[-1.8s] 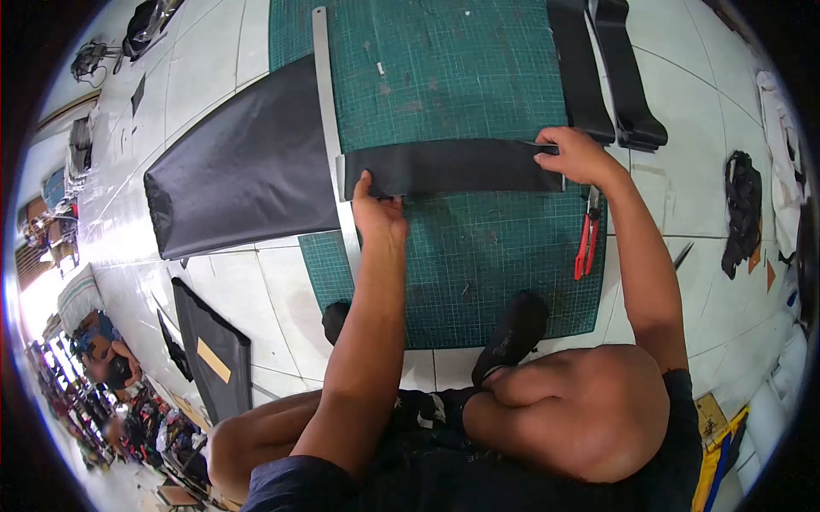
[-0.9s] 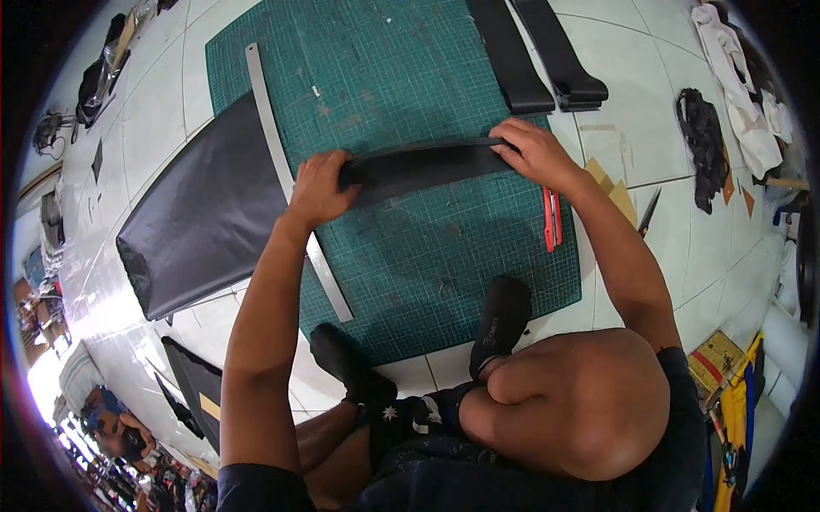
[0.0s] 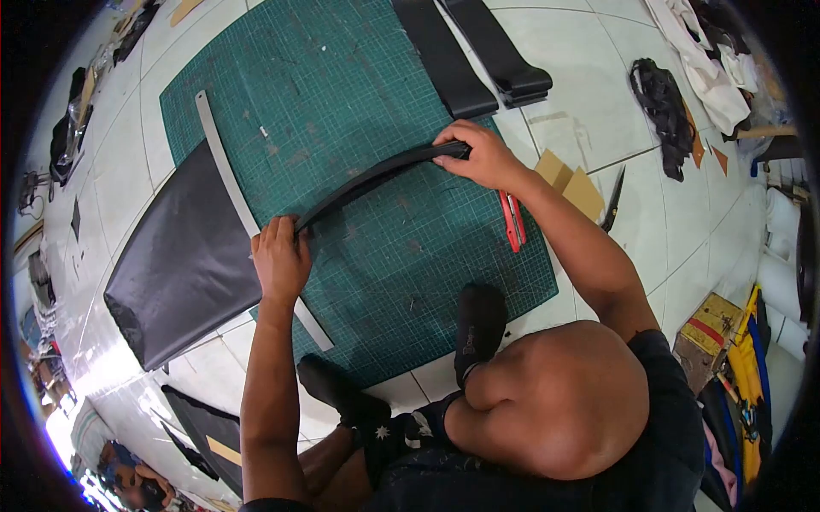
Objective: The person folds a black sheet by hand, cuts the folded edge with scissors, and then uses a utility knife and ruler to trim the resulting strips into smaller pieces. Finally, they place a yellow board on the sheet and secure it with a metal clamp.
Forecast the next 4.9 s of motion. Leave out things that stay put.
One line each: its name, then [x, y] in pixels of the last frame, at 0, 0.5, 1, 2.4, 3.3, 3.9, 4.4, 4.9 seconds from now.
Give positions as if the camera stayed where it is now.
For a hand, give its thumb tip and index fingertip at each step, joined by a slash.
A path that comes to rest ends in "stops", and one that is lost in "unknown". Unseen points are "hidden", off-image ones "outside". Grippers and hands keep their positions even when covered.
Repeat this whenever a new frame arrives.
stack of black leather strips: [375, 174] [374, 174] [375, 175] [372, 197] [366, 198] [367, 197] [377, 191] [381, 188]
left hand: [300, 234]/[295, 221] [300, 233]/[295, 221] [300, 234]/[295, 221] [313, 237]/[304, 229] [297, 243]/[283, 212] [318, 257]/[302, 204] [320, 258]/[311, 212] [318, 260]/[300, 202]
right hand: [442, 160]/[442, 144] [436, 156]/[439, 140] [440, 162]/[438, 146] [442, 163]/[450, 157] [442, 159]/[451, 151] [442, 158]/[451, 149] [454, 158]/[465, 139] [587, 209]/[583, 177]

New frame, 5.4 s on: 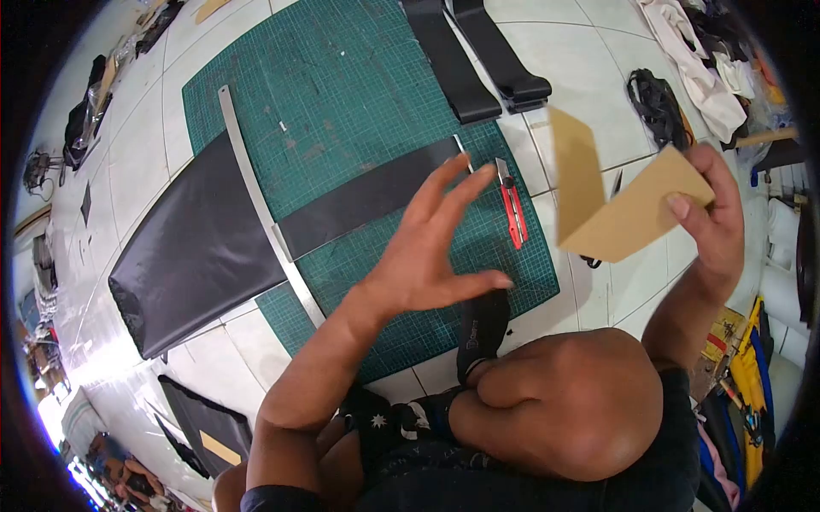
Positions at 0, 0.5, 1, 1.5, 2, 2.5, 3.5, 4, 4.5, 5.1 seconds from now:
yellow cardboard template: [600, 220] [399, 104] [386, 193] [388, 188] [388, 187] [382, 190] [375, 190] stops
left hand: [503, 276]/[487, 179] [359, 138]/[316, 152] [377, 201]/[342, 189] [380, 195]/[346, 184] [380, 196]/[347, 184] [368, 229]/[355, 178] [366, 227]/[354, 184] [343, 238]/[339, 197] stops
right hand: [674, 198]/[676, 168] [498, 69]/[492, 54] [454, 167]/[466, 164] [451, 166]/[467, 164] [448, 165]/[465, 163] [449, 165]/[465, 162] [452, 188]/[440, 160] [453, 188]/[441, 161] [454, 190]/[441, 161] [450, 192]/[432, 159]

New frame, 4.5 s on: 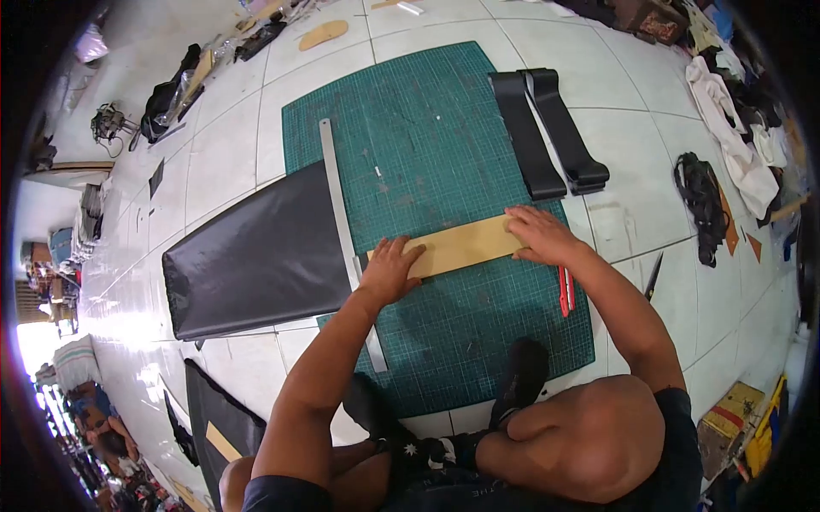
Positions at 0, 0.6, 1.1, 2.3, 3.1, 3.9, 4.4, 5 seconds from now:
metal bulldog clamp: hidden outside outside outside outside [526, 44] [627, 200] [559, 322]
left hand: [417, 281]/[421, 245] [419, 281]/[422, 245] [422, 281]/[419, 243] [424, 75]/[403, 59] [427, 89]/[406, 75] unknown
right hand: [519, 257]/[513, 230] [516, 258]/[505, 227] [515, 257]/[507, 228] [494, 34]/[497, 31] outside unknown

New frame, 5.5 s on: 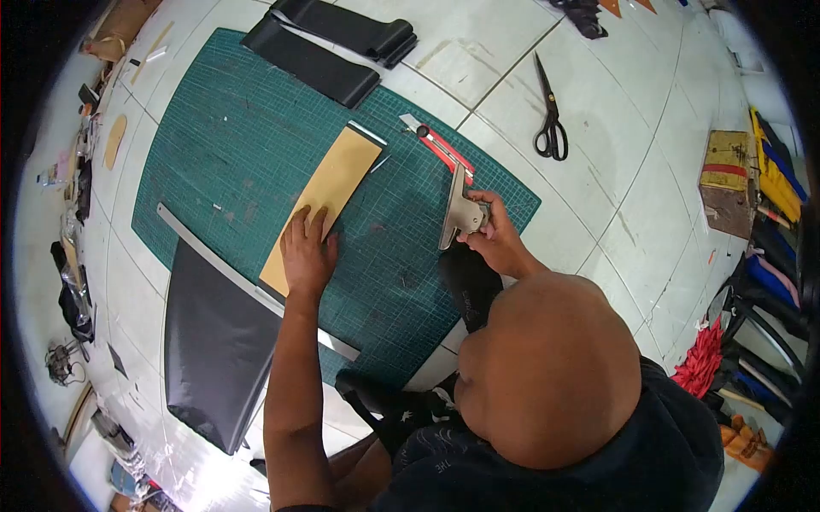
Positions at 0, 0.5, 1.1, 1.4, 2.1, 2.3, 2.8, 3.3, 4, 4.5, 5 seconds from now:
stack of black leather strips: [272, 291] [272, 291] [272, 291] [272, 291] [363, 133] [364, 135] [363, 134] [357, 140] [274, 298] [272, 292] [272, 292]
yellow cardboard template: [323, 196] [323, 196] [323, 196] [323, 196] [319, 191] [318, 194] [318, 191] [309, 209] [298, 227] [299, 216] [299, 216]
metal bulldog clamp: [463, 209] [405, 220] [386, 244] [357, 236] [347, 194] [337, 210] [331, 220] stops
red utility knife: [438, 146] [438, 146] [438, 146] [438, 146] [438, 146] [438, 146] [438, 146] [438, 146] [438, 146] [426, 137] [389, 186]
left hand: [330, 237]/[321, 208] [321, 240]/[321, 211] [322, 231]/[320, 213] [322, 235]/[321, 212] [319, 248]/[318, 208] [317, 250]/[315, 208] [319, 248]/[310, 210] [302, 283]/[260, 247] [291, 301]/[253, 272] [286, 297]/[247, 270] [366, 227]/[360, 211]
right hand: [464, 235]/[469, 193] [409, 242]/[405, 207] [397, 246]/[409, 245] [372, 235]/[380, 239] [362, 202]/[368, 203] [349, 221]/[357, 223] [354, 237]/[370, 230] [364, 157]/[373, 129] [363, 158]/[374, 134] [415, 157]/[429, 128] [384, 210]/[390, 186]

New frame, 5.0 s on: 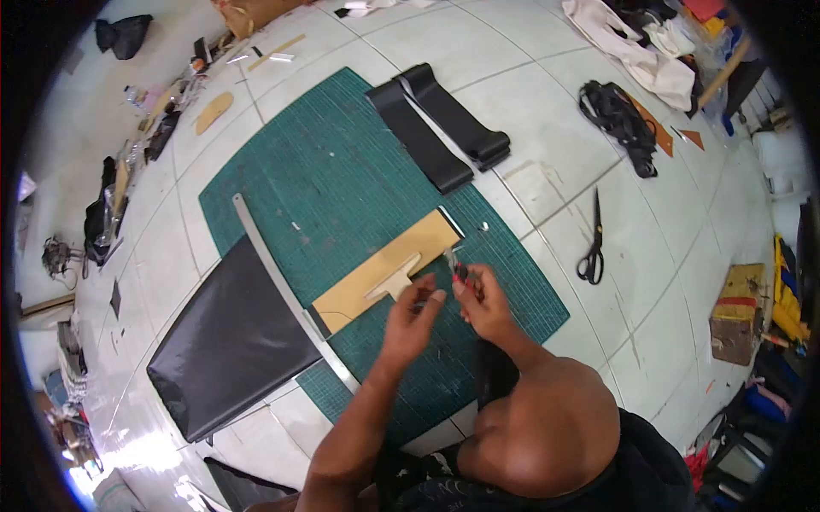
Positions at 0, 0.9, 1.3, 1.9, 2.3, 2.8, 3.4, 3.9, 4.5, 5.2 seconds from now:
red utility knife: [460, 270] [467, 303] [461, 324] [501, 291] [507, 295] [508, 305] stops
long steel ruler: [287, 296] [292, 302] [281, 308] [416, 213] [438, 219] [443, 222] stops
left hand: [438, 296]/[435, 282] [299, 301]/[283, 301] [278, 297]/[275, 297] [432, 228]/[421, 223] [445, 249]/[436, 233] [452, 247]/[429, 210] [452, 244]/[425, 204] [452, 244]/[426, 203] [454, 246]/[427, 205] [451, 250]/[421, 200]
right hand: [455, 288]/[462, 271] [459, 317]/[465, 298] [443, 334]/[451, 315] [483, 296]/[498, 293] [495, 301]/[510, 296] stops

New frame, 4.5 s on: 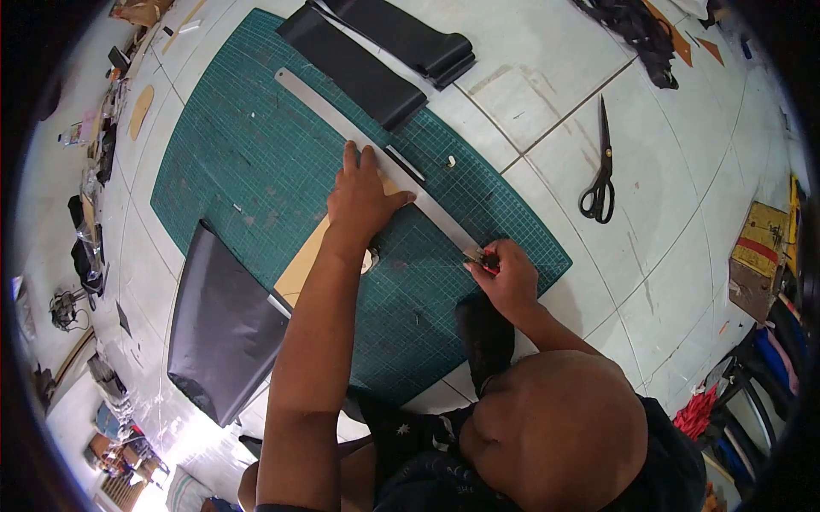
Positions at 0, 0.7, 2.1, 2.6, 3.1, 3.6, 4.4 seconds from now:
red utility knife: [487, 262] [488, 261] [396, 162] [460, 221] [395, 157] [452, 213] [393, 159]
long steel ruler: [391, 169] [392, 170] [369, 149] [375, 155] [381, 160] stops
left hand: [410, 198]/[367, 151] [408, 202]/[359, 146] [405, 195]/[352, 137] unknown
right hand: [470, 266]/[489, 253] [472, 265]/[490, 254] [409, 187]/[420, 178] [477, 251]/[485, 235] [410, 178]/[421, 167] [467, 238]/[475, 222] [404, 182]/[416, 169]

